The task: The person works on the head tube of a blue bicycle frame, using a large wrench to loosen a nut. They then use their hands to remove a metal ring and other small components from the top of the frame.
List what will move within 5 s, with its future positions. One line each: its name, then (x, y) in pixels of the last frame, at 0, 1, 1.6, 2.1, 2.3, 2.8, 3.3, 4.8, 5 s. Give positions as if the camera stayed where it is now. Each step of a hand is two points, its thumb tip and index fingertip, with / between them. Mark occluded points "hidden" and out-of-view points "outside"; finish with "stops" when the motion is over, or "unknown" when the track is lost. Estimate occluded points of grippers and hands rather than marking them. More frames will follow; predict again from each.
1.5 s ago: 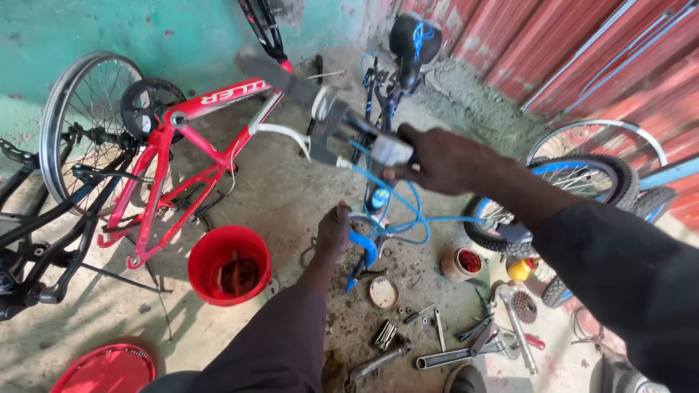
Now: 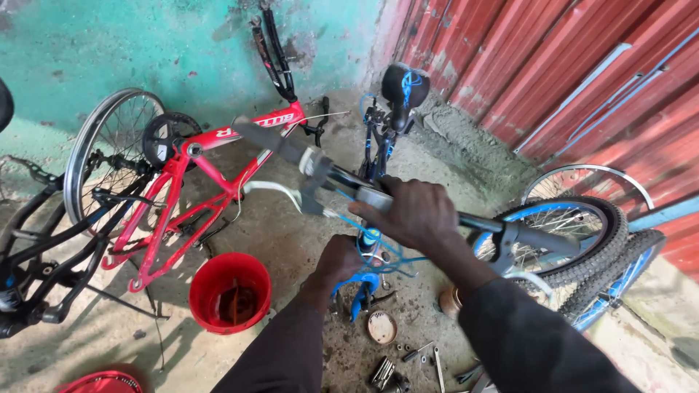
black handlebar with blue cables: (415, 210) (400, 216) (385, 206) (389, 203) (386, 202) (397, 207) (414, 207) (494, 146) (490, 168)
blue bicycle frame with saddle and fork: (379, 175) (383, 167) (379, 175) (385, 161) (382, 159) (384, 166) (382, 170) (383, 177) (382, 178)
left hand: (366, 254)/(363, 258) (367, 268)/(359, 262) (372, 247)/(355, 257) (372, 255)/(360, 257) (370, 252)/(360, 256) (373, 256)/(359, 259) (383, 266)/(357, 250) (380, 254)/(362, 257) (379, 253)/(362, 256)
right hand: (351, 210)/(386, 190) (349, 202)/(389, 195) (394, 290)/(383, 286) (364, 220)/(385, 168) (370, 215)/(392, 174) (412, 188)/(387, 184) (436, 186)/(404, 192) (534, 126)/(473, 133) (515, 155)/(471, 158)

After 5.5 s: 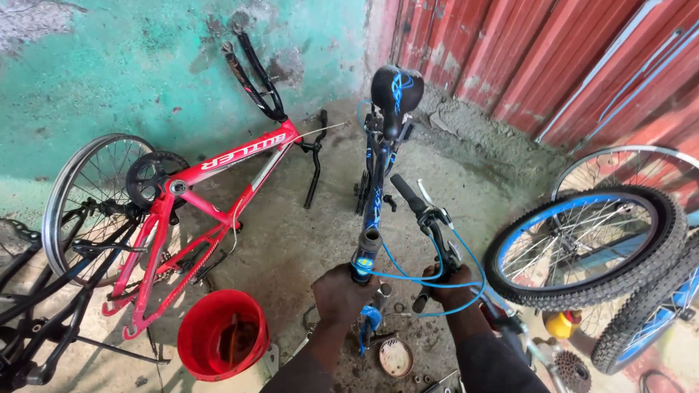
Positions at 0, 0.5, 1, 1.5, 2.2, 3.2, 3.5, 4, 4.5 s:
black handlebar with blue cables: (459, 273) (418, 297) (420, 303) (411, 358) stops
blue bicycle frame with saddle and fork: (375, 196) (377, 197) (374, 195) (373, 194) (377, 192) (376, 202) (359, 207) (360, 206) (377, 212)
left hand: (373, 276)/(355, 280) (375, 271)/(352, 283) (374, 268)/(352, 278) (370, 275)/(357, 287) (371, 281)/(357, 281) (372, 287)/(353, 287) (354, 292)/(335, 292) (358, 294)/(335, 291) (355, 279)/(346, 262)
right hand: (457, 263)/(443, 258) (415, 283)/(403, 280) (404, 330)/(405, 342) (360, 229)/(378, 229) (395, 262)/(401, 240) (357, 256)/(377, 265) (343, 284)/(354, 267) (350, 285)/(355, 269) (358, 289)/(361, 250)

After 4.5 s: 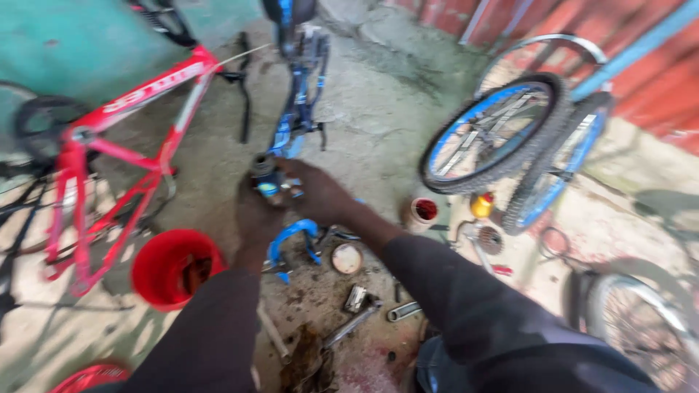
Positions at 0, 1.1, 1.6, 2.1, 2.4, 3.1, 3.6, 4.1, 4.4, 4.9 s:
blue bicycle frame with saddle and fork: (289, 122) (286, 123) (279, 123) (258, 120) (263, 117) (267, 117) (275, 118) (279, 123) (276, 123) (276, 116)
large adjustable wrench: (407, 310) (438, 301) (437, 292) (385, 271) (312, 242) (323, 256) (353, 248) (377, 263) (402, 268) (377, 265)
left hand: (284, 195)/(271, 180) (283, 170)/(262, 160) (283, 175)/(261, 164) (273, 189)/(251, 196) (277, 194)/(265, 208) stops
right hand: (278, 198)/(277, 161) (408, 317)/(415, 323) (412, 301)/(418, 299) unknown

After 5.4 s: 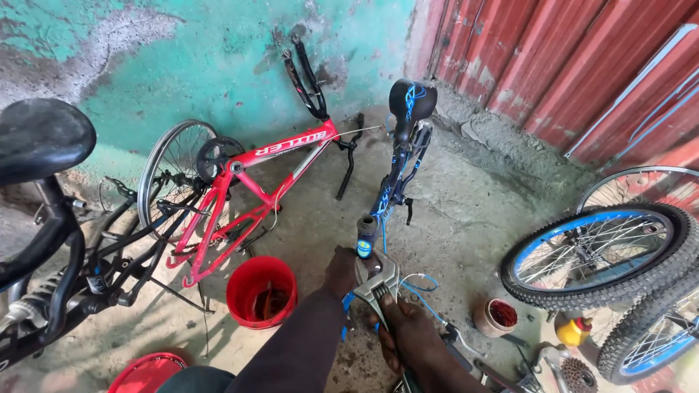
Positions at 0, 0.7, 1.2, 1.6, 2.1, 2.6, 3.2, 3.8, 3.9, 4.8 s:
large adjustable wrench: (395, 333) (334, 291) (328, 289) (337, 292) (338, 300) (325, 288) (327, 287) stops
left hand: (374, 263)/(364, 267) (363, 248)/(369, 254) (360, 269)/(363, 276) (368, 264)/(364, 264) (370, 267)/(362, 269) (346, 279)/(351, 273) (368, 270)/(372, 271) (353, 255)/(360, 267) (352, 254)/(358, 269) (363, 272)/(357, 273)
right hand: (388, 297)/(374, 323) (351, 267)/(342, 267) (358, 262)/(346, 264) (371, 256)/(342, 285) (369, 267)/(344, 285) (357, 263)/(341, 261) (358, 255)/(349, 261) (350, 260)/(345, 264) (351, 265)/(338, 268) (342, 292)/(332, 293)

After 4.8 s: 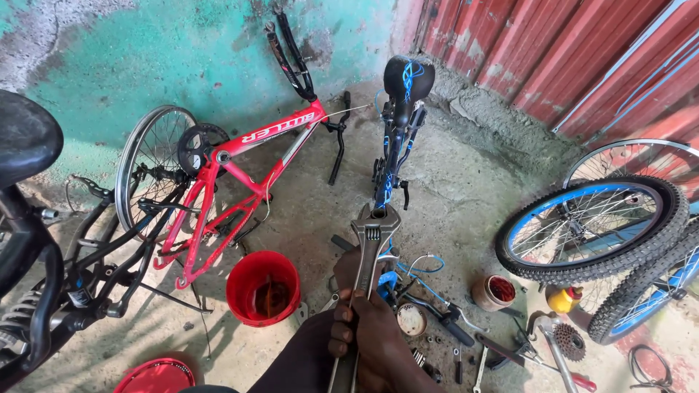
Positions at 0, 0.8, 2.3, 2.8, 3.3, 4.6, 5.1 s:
large adjustable wrench: (357, 295) (454, 247) (454, 387) stops
metal headset ring nut: (379, 214) (381, 218) (381, 220) (380, 217) (378, 217) (403, 212) (402, 210)
left hand: (365, 263)/(359, 264) (372, 272)/(365, 266) (379, 265)/(367, 263) (376, 262)/(368, 260) (375, 260)/(367, 261) (397, 219)/(396, 209) (396, 219)/(402, 207)
right hand: (358, 294)/(347, 296) (457, 242)/(470, 273) (385, 219)/(401, 209) (378, 219)/(382, 212) (372, 216)/(394, 208) (380, 261)/(390, 248) (378, 259)/(389, 251)

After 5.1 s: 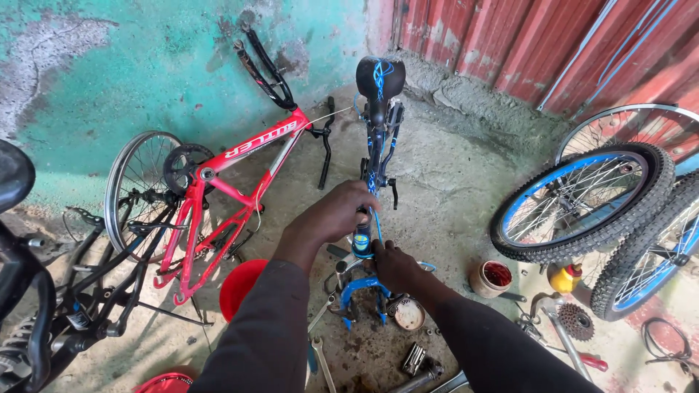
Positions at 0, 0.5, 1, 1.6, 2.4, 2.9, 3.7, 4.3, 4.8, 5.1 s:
left hand: (369, 219)/(374, 207) (380, 207)/(361, 207) (381, 209)/(362, 206) (364, 222)/(373, 204) (372, 217)/(374, 210) (360, 219)/(369, 212) (372, 212)/(358, 210) (374, 208)/(355, 204) (375, 218)/(370, 215) (376, 215)/(378, 202)
right hand: (366, 260)/(378, 250) (364, 258)/(377, 250) (364, 259)/(377, 250) (363, 260)/(377, 252) (366, 258)/(376, 250) (364, 258)/(376, 249) (365, 256)/(374, 245) (363, 258)/(374, 243) (464, 238)/(460, 240) (485, 329)/(484, 340)

